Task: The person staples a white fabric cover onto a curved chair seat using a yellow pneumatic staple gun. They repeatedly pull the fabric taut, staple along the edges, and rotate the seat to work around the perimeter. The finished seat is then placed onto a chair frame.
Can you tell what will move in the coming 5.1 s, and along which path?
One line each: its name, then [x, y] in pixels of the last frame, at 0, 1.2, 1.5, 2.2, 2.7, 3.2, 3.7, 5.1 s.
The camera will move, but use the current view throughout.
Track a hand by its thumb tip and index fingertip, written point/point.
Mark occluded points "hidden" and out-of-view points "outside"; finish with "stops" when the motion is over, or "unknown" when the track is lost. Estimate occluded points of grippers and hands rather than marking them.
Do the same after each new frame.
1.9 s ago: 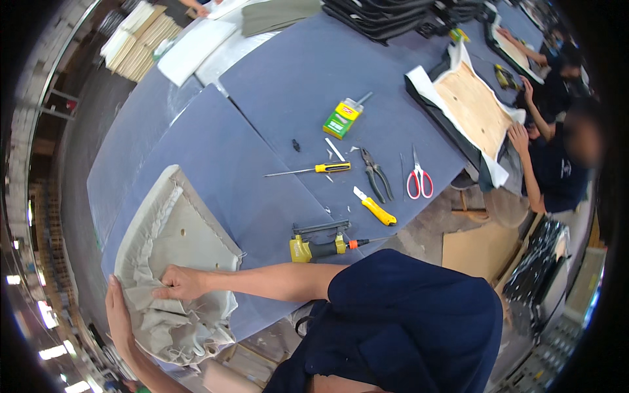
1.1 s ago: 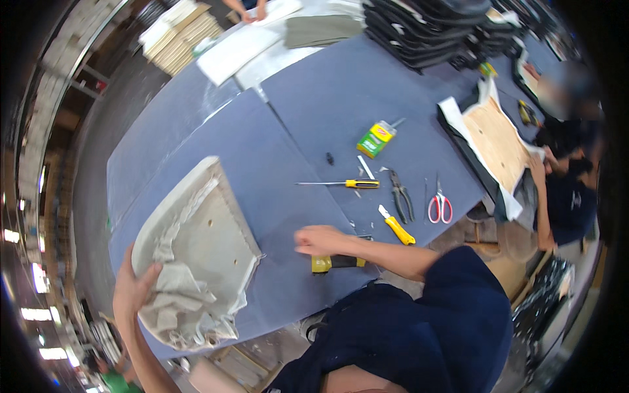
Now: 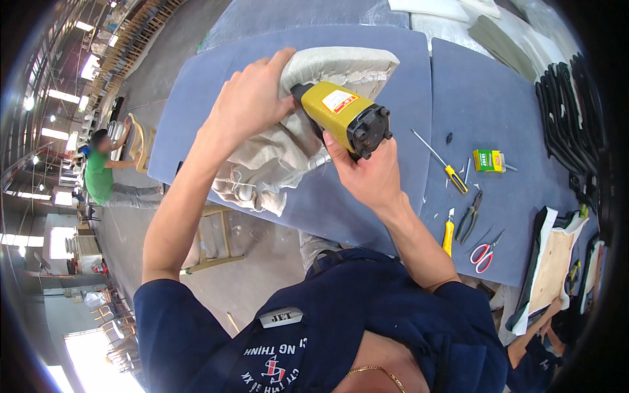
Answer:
curved chair seat with white fabric cover: [293, 128] [279, 141] [283, 144] [293, 130] [308, 160] [332, 165] [325, 126] [305, 167]
yellow pneumatic staple gun: [339, 116] [354, 136] [324, 139] [355, 141] [381, 208] [390, 217] stops
left hand: [284, 98]/[289, 54] [278, 108]/[262, 74] [271, 115]/[269, 70] [289, 138]/[292, 70] [281, 194]/[254, 154] [294, 209]/[290, 176] [276, 142]/[251, 102] [331, 97]/[336, 121]
right hand: [325, 136]/[330, 118] [333, 154]/[337, 136] [318, 166]/[322, 139] [347, 172]/[350, 147] [382, 216]/[382, 201] [338, 194]/[339, 138] [396, 102]/[402, 77] [341, 146]/[340, 135]

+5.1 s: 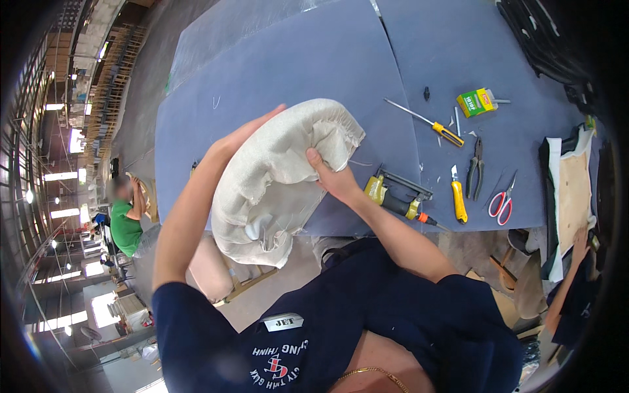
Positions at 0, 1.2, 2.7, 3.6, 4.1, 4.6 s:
curved chair seat with white fabric cover: [280, 182] [284, 165] [278, 178] [282, 182] [276, 184] [276, 189]
yellow pneumatic staple gun: [391, 196] [386, 198] [332, 141] [332, 153] [328, 179] [328, 173]
left hand: [279, 105]/[296, 125] [269, 122]/[264, 104] [289, 128]/[272, 105] [281, 130]/[276, 104] [259, 111]/[274, 123] [278, 122]/[272, 102]
right hand: [308, 149]/[307, 135] [364, 196]/[366, 184] [321, 149]/[327, 127] [321, 165]/[324, 139] [326, 190]/[328, 164] [323, 185]/[323, 170]

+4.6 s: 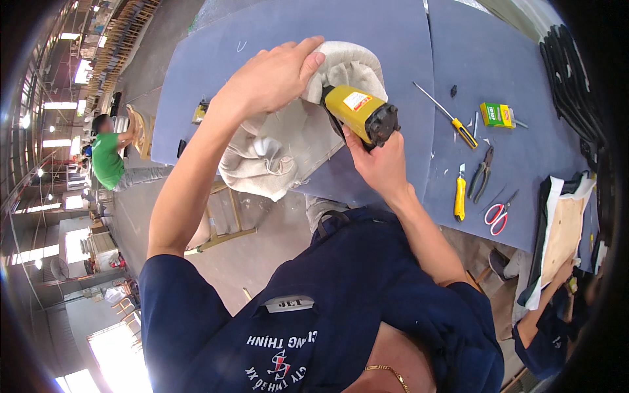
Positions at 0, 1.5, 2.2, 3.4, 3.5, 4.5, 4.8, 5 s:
curved chair seat with white fabric cover: [295, 123] [291, 118] [303, 125] [293, 121] [293, 121] [308, 123] stops
yellow pneumatic staple gun: [358, 115] [364, 100] [348, 180] [348, 180] [348, 180] [353, 173] [355, 169] [375, 157]
left hand: [320, 55]/[313, 41] [294, 81]/[294, 44] [322, 65]/[328, 55] [317, 45]/[318, 57] [316, 39]/[319, 59] [333, 87]/[313, 61] [334, 87]/[312, 68] [334, 87]/[313, 71]
right hand: [346, 130]/[348, 116] [351, 111]/[359, 90] [326, 161]/[312, 153] [315, 87]/[313, 91] [315, 86]/[313, 91] [366, 196]/[355, 170] [367, 183]/[360, 152] [371, 171]/[367, 156]

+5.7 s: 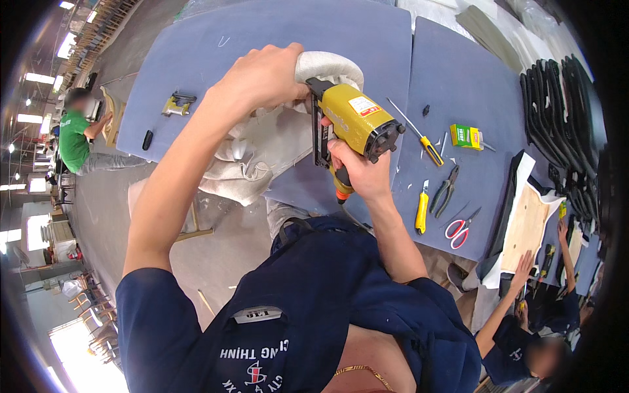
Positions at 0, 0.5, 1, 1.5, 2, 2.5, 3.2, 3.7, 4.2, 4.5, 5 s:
curved chair seat with white fabric cover: [275, 130] [275, 130] [266, 125] [275, 140] [277, 142] [266, 141] [284, 137] [278, 154] [269, 141] [272, 134] [286, 133]
yellow pneumatic staple gun: [351, 123] [343, 127] [347, 124] [350, 144] [361, 167] [343, 161] [344, 167] [361, 188] [349, 170] [347, 154] [322, 167]
left hand: [295, 91]/[294, 59] [288, 96]/[296, 59] [301, 86]/[286, 59] [295, 107]/[292, 74] [303, 102]/[306, 83] [296, 85]/[302, 69] [283, 122]/[299, 63] [302, 100]/[301, 105] [301, 112]/[293, 77] [291, 111]/[279, 69] [262, 118]/[276, 71]
right hand: [331, 141]/[328, 121] [326, 146]/[323, 136] [328, 147]/[324, 130] [323, 169]/[324, 141] [338, 188]/[345, 139] [327, 178]/[332, 128] [320, 186]/[330, 132] [340, 203]/[345, 155] [326, 180]/[334, 131] [320, 180]/[332, 130] [301, 181]/[311, 123]

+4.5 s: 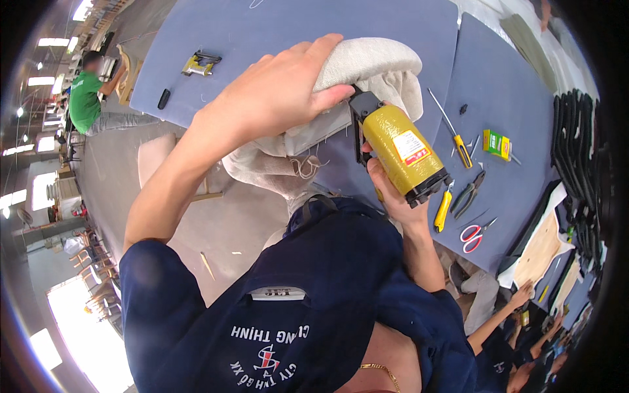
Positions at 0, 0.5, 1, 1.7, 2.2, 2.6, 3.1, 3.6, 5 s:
curved chair seat with white fabric cover: [319, 113] [335, 114] [317, 113] [329, 118] [323, 136] [317, 135] [324, 123] [330, 117] [313, 107]
yellow pneumatic staple gun: [398, 149] [384, 166] [397, 158] [377, 181] [375, 205] [379, 195] [372, 186] [339, 204] [312, 182]
left hand: [348, 92]/[336, 40] [309, 92]/[333, 42] [340, 81]/[338, 59] [319, 107]/[333, 51] [335, 100]/[344, 86] [337, 141]/[332, 72] [313, 118]/[324, 52] [302, 120]/[326, 55] [283, 114]/[292, 55]
right hand: [364, 172]/[384, 118] [348, 172]/[369, 110] [364, 171]/[383, 116] [350, 184]/[368, 123] [360, 209]/[366, 154] [360, 203]/[365, 148] [348, 189]/[368, 129] [327, 200]/[339, 136] [314, 184]/[319, 121]

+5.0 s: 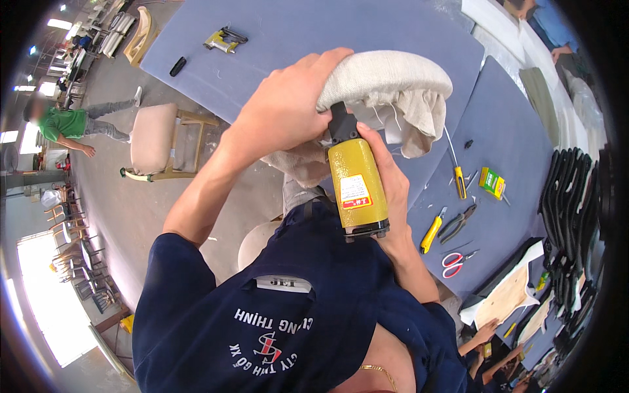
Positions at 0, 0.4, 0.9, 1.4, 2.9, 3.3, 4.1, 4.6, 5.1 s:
curved chair seat with white fabric cover: [354, 108] [342, 123] [343, 113] [357, 120] [391, 94] [379, 89] [360, 81] [375, 79] [368, 84]
yellow pneumatic staple gun: [355, 177] [392, 190] [390, 182] [350, 202] [381, 180] stops
left hand: [323, 107]/[348, 54] [336, 108]/[356, 83] [339, 125]/[342, 63] [330, 125]/[337, 46] [355, 128]/[330, 74] [337, 124]/[312, 70] [385, 9]/[375, 9] [377, 45]/[344, 19] [354, 81]/[349, 50]
right hand: [337, 181]/[362, 122] [371, 191]/[390, 149] [369, 178]/[387, 132] [336, 193]/[356, 148] [465, 56]/[459, 47] [354, 103]/[355, 103] [350, 90]/[348, 110] [347, 90]/[343, 110] [354, 99]/[353, 121]

